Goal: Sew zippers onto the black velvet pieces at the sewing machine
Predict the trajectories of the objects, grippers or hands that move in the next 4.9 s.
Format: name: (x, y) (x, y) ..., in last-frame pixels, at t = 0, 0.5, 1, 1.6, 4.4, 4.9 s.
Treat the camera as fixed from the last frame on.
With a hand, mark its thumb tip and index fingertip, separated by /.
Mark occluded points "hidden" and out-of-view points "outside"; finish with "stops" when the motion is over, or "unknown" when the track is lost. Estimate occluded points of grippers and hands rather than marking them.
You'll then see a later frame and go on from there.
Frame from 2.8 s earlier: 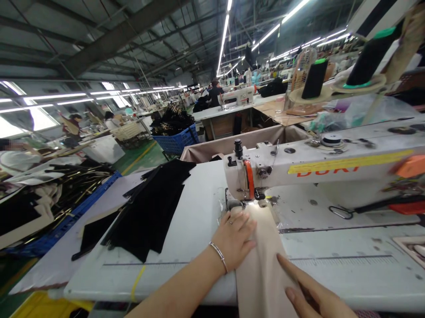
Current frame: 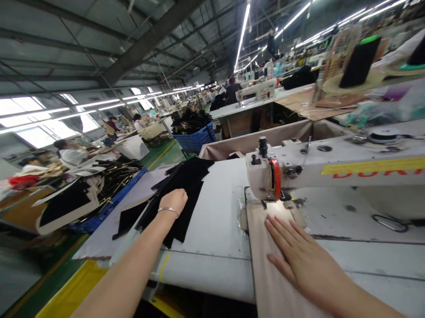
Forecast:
beige fabric panel: (282, 265) (285, 269) (285, 266) (299, 279) (293, 259) (288, 240)
black velvet piece with zipper: (178, 208) (225, 234) (206, 237) (254, 266) (251, 252) (247, 230)
left hand: (186, 193)/(185, 195) (229, 205)/(231, 200) (192, 176)/(197, 177) (261, 213)/(263, 210) (275, 257)/(280, 237) (271, 247)/(279, 234)
right hand: (274, 263)/(270, 228) (276, 247)/(268, 221) (277, 240)/(268, 218) (278, 238)/(269, 216) unknown

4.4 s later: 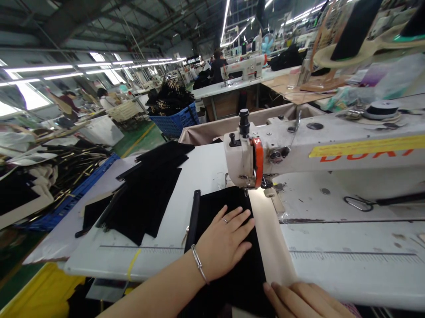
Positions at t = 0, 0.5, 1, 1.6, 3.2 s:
beige fabric panel: (269, 246) (265, 227) (265, 218) (263, 208) (260, 195)
black velvet piece with zipper: (227, 243) (224, 220) (221, 207) (218, 192) (214, 167)
left hand: (251, 246)/(258, 224) (248, 235)/(257, 221) (248, 267)/(259, 258) (248, 239)/(257, 233) (240, 197)/(245, 197)

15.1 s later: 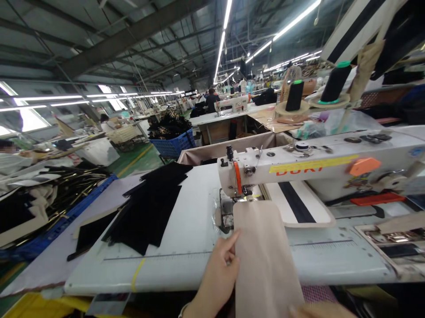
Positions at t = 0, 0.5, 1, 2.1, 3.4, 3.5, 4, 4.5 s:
beige fabric panel: (264, 261) (253, 262) (248, 251) (240, 231) (254, 251) (256, 252) (261, 256) (261, 259)
black velvet piece with zipper: hidden hidden hidden (156, 212) (211, 256) (220, 256) (225, 254) (225, 255)
left hand: (238, 261)/(239, 232) (243, 236)/(246, 219) (239, 222)/(242, 208) (161, 187)/(159, 186) (217, 211)/(216, 214) (226, 215)/(228, 209) (233, 208)/(234, 208) (237, 217)/(239, 213)

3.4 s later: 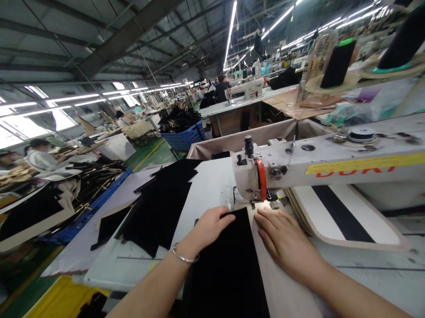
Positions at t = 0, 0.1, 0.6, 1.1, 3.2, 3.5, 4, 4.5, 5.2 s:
beige fabric panel: (279, 269) (282, 271) (289, 278) (289, 281) (274, 234) (272, 226) (267, 214) (263, 208) (266, 209)
black velvet piece with zipper: (226, 269) (235, 270) (242, 268) (242, 270) (232, 228) (229, 213) (225, 195) (222, 183) (221, 181)
left hand: (231, 216)/(230, 218) (242, 220)/(244, 214) (250, 211)/(250, 211) (255, 224)/(257, 219) (262, 285)/(273, 276) (258, 265)/(268, 260) (251, 235)/(260, 232) (250, 212)/(255, 212) (246, 208)/(252, 209)
right hand: (265, 233)/(255, 217) (264, 234)/(256, 216) (260, 235)/(255, 212) (261, 237)/(255, 218) (286, 287)/(272, 272) (280, 273)/(267, 257) (270, 249)/(262, 233) (264, 228)/(259, 213) (263, 224)/(257, 212)

